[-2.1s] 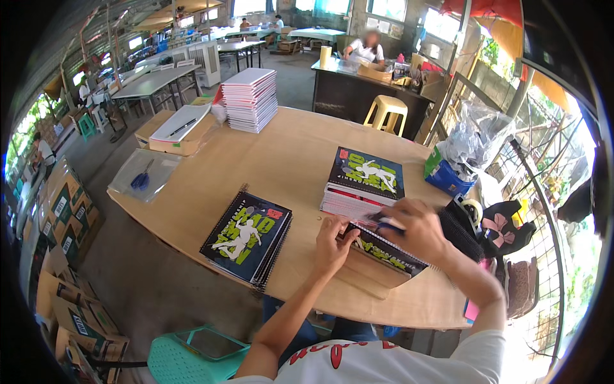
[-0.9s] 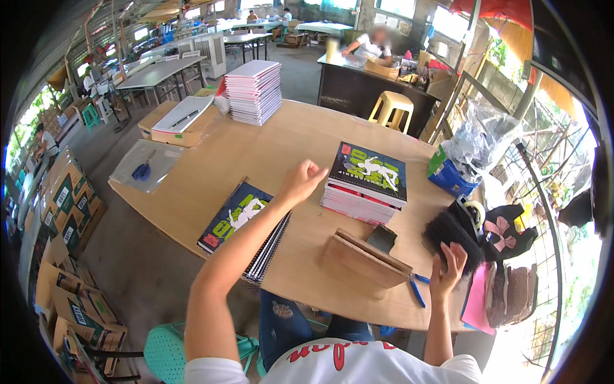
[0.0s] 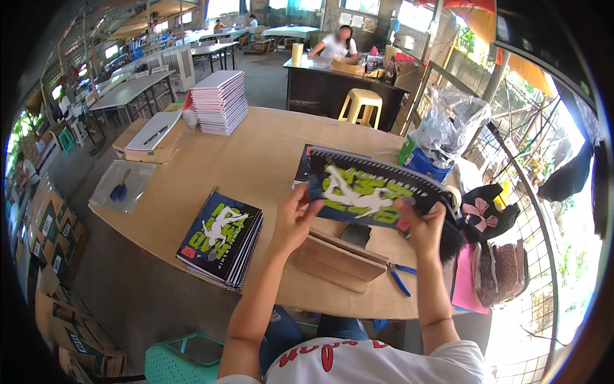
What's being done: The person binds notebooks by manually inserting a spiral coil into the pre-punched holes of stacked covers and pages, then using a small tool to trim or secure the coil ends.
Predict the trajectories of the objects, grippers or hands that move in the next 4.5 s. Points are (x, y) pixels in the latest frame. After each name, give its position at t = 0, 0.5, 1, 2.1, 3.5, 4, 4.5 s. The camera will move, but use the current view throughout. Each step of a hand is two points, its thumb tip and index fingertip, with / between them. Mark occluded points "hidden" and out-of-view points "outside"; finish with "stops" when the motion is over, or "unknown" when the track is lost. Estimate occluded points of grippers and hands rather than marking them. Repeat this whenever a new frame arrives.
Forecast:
badminton-cover notebook: (369, 194) (320, 216) (349, 246) (341, 241) stops
black spiral coil: hidden hidden hidden (400, 239) (398, 253) stops
left hand: (322, 205)/(319, 183) (288, 219)/(285, 201) (326, 251)/(313, 231) (385, 251)/(386, 241) (391, 254)/(392, 250) stops
right hand: (396, 203)/(398, 199) (341, 224)/(344, 222) (402, 260)/(385, 237) (409, 252)/(405, 243) (400, 256)/(398, 251) (400, 260)/(399, 256) (398, 256)/(397, 250)

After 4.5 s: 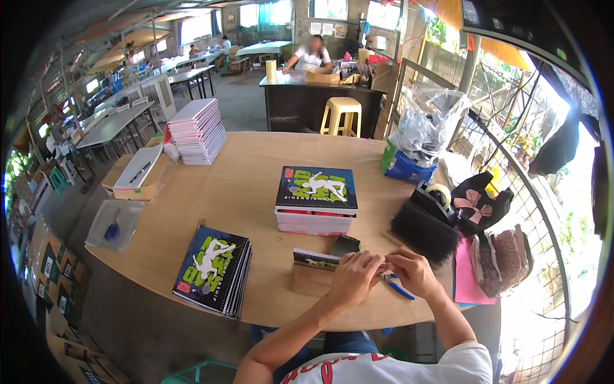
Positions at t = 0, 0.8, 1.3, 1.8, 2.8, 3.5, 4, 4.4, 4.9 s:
badminton-cover notebook: (326, 262) (332, 268) (334, 270) (338, 271) (363, 268) stops
blue-handled cutting pliers: (395, 283) (395, 283) (395, 283) (395, 283) (395, 283) (395, 283) (395, 283) (395, 283) (381, 239)
dark green rubber pad: (345, 246) (346, 248) (392, 263) (384, 254) (371, 248) (357, 243) (352, 238) (337, 248) (337, 248)
black spiral coil: (387, 265) (402, 275) (401, 281) (392, 275) (380, 265) (370, 261) (366, 262) stops
left hand: (380, 269)/(383, 260) (393, 276)/(390, 266) (368, 286)/(365, 275) (360, 276)/(353, 265) (354, 265)/(333, 250) (323, 253)/(315, 244) (324, 255)/(307, 236) (327, 254)/(318, 241) (325, 251)/(319, 236)
right hand: (389, 268)/(387, 262) (358, 260)/(344, 246) (406, 269)/(386, 268) (389, 263)/(372, 259) (369, 258)/(367, 251) (361, 255)/(352, 248) (365, 225)/(347, 239) (395, 265)/(395, 252) (384, 248)/(385, 226)

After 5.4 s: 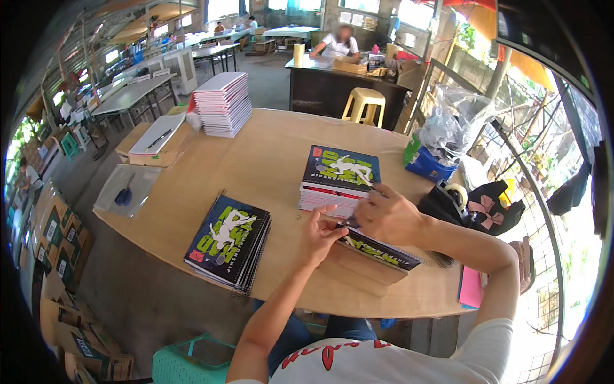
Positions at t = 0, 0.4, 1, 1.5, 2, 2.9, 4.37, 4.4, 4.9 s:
badminton-cover notebook: (374, 252) (383, 254) (231, 227) (233, 231) (227, 235) stops
badminton-cover notebook: (342, 168) (342, 168) (342, 168) (342, 168) (337, 169) (327, 205) (349, 238) stops
blue-handled cutting pliers: (353, 223) (443, 222) (419, 273) (424, 278) stops
black spiral coil: (381, 246) (393, 247) (208, 194) (207, 212) (203, 223) stops
wooden notebook holder: (365, 271) (365, 271) (365, 271) (363, 259) (352, 256) stops
left hand: (347, 230)/(335, 208) (367, 243)/(382, 234) (203, 207)/(202, 199) (204, 225)/(200, 219) (311, 167)/(296, 163) (298, 214)/(289, 201) (407, 245)/(403, 231) (406, 245)/(403, 230) (399, 245)/(401, 240)
right hand: (368, 226)/(368, 216) (434, 224)/(441, 216) (414, 268)/(418, 257) (390, 265)/(405, 245) (389, 268)/(408, 238) (361, 209)/(364, 207) (418, 245)/(414, 236) stops

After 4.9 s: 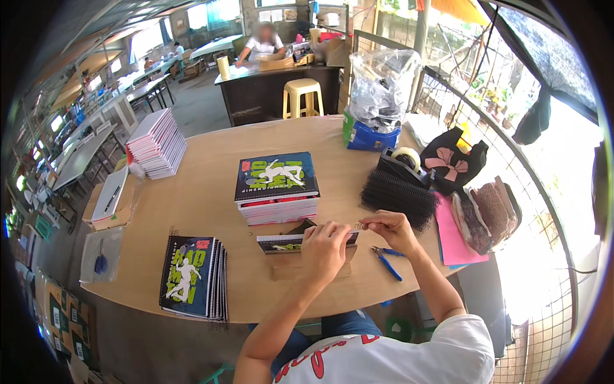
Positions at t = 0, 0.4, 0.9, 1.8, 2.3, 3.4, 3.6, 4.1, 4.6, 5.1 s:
badminton-cover notebook: (296, 244) (295, 244) (300, 249) (303, 241) (304, 240) (309, 241) (315, 242) (314, 241) (329, 242) (340, 240)
dark green rubber pad: (301, 228) (301, 228) (301, 228) (301, 228) (301, 228) (325, 225) (353, 217) (360, 234) (340, 224) (355, 213)
black spiral coil: (363, 227) (362, 231) (361, 247) (365, 238) (397, 238) (387, 241) (383, 236) (376, 241) (355, 235) (368, 234)
left hand: (349, 235)/(349, 229) (349, 235)/(349, 232) (347, 257)/(354, 251) (353, 242)/(353, 232) (365, 237)/(361, 233) (369, 246)/(362, 238) (349, 242)/(343, 235) (347, 241)/(341, 235) (322, 241)/(304, 234) (330, 237)/(309, 227)
right hand: (367, 227)/(361, 221) (364, 231)/(359, 227) (368, 248)/(360, 244) (364, 245)/(360, 229) (365, 240)/(360, 226) (336, 237)/(322, 225) (369, 219)/(351, 210) (375, 228)/(359, 228) (359, 229)/(347, 228) (361, 217)/(349, 218)

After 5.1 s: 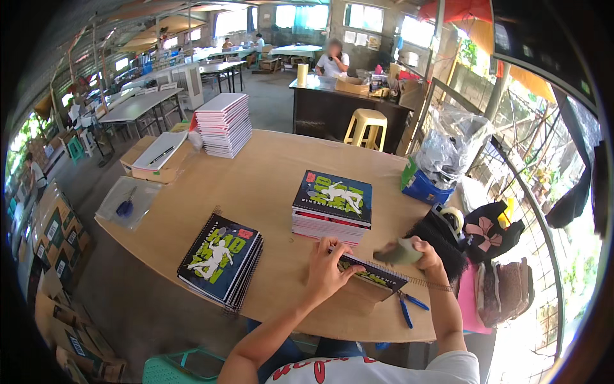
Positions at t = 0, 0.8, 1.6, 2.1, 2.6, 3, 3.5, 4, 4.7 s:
blue-handled cutting pliers: (408, 303) (408, 303) (408, 303) (408, 303) (408, 303) (408, 303) (408, 303) (401, 302) (335, 242)
dark green rubber pad: (397, 253) (377, 246) (438, 229) (376, 260) (362, 254) (364, 244) (349, 244) (362, 259) (362, 259)
black spiral coil: (398, 276) (380, 268) (381, 268) (377, 273) (372, 268) (368, 264) (362, 262) (370, 268) (366, 268)
left hand: (363, 268)/(349, 254) (349, 258)/(335, 243) (339, 256)/(335, 251) (339, 256)/(334, 251) (331, 257)/(329, 246) (333, 256)/(328, 240) (333, 256)/(321, 232) (334, 248)/(328, 246) (332, 252)/(328, 226)
right hand: (396, 259)/(384, 256) (382, 247)/(377, 240) (401, 237)/(379, 241) (387, 262)/(366, 260) (365, 248)/(356, 257) (363, 243)/(352, 252) (354, 237)/(348, 247) (399, 304)/(408, 288) (351, 239)/(344, 231)

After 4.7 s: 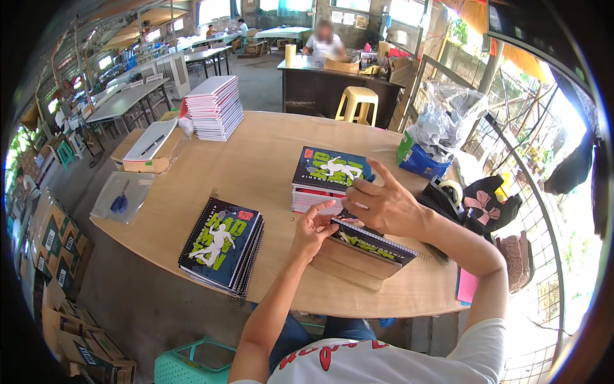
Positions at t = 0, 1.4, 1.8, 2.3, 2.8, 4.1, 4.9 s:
badminton-cover notebook: (371, 245) (222, 230) (221, 245) (216, 238) stops
badminton-cover notebook: (332, 170) (332, 170) (332, 170) (330, 172) (424, 217) (353, 249) (341, 242)
blue-handled cutting pliers: (349, 213) (416, 275) (421, 279) stops
black spiral coil: (382, 239) (249, 251) stops
wooden notebook holder: (357, 266) (357, 266) (352, 259) (349, 253) (365, 259) stops
left hand: (339, 227)/(333, 201) (258, 194)/(253, 193) (254, 210)/(253, 207) (302, 175)/(291, 175) (406, 193)/(423, 174) (329, 252)/(313, 236) (405, 250)/(403, 222)
right hand: (360, 212)/(352, 204) (408, 272)/(415, 260) (385, 276)/(411, 250) (377, 273)/(399, 247) (422, 200)/(424, 156) (406, 245)/(393, 233) (414, 243)/(409, 228)

